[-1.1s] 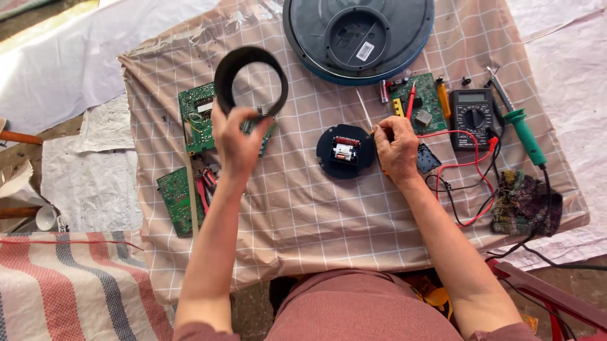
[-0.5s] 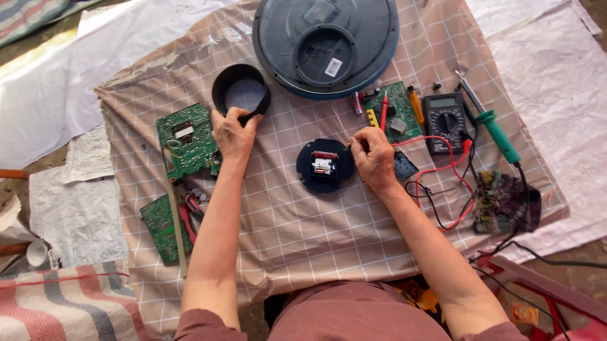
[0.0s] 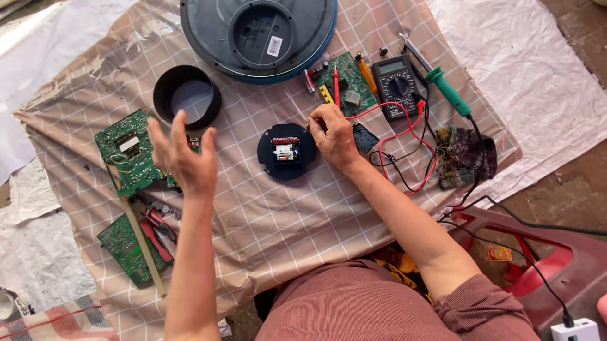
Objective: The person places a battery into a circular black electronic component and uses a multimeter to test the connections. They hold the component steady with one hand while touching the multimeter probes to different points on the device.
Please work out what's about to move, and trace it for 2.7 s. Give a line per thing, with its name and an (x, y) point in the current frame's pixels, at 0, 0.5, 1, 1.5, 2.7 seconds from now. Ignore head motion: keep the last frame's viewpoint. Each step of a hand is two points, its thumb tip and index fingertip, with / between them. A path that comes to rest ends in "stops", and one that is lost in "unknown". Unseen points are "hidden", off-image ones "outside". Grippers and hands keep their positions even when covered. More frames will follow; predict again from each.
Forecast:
red multimeter probe: (336, 85) (336, 85) (336, 85) (336, 85) (342, 98)
left hand: (213, 133)/(185, 118) (266, 212)/(262, 206) (266, 211)/(264, 206) (269, 209)/(267, 205) (254, 213)/(251, 209)
right hand: (308, 120)/(311, 118) (309, 120)/(311, 119) (408, 165)/(409, 160) (419, 148)/(419, 143) (351, 114)/(346, 112)

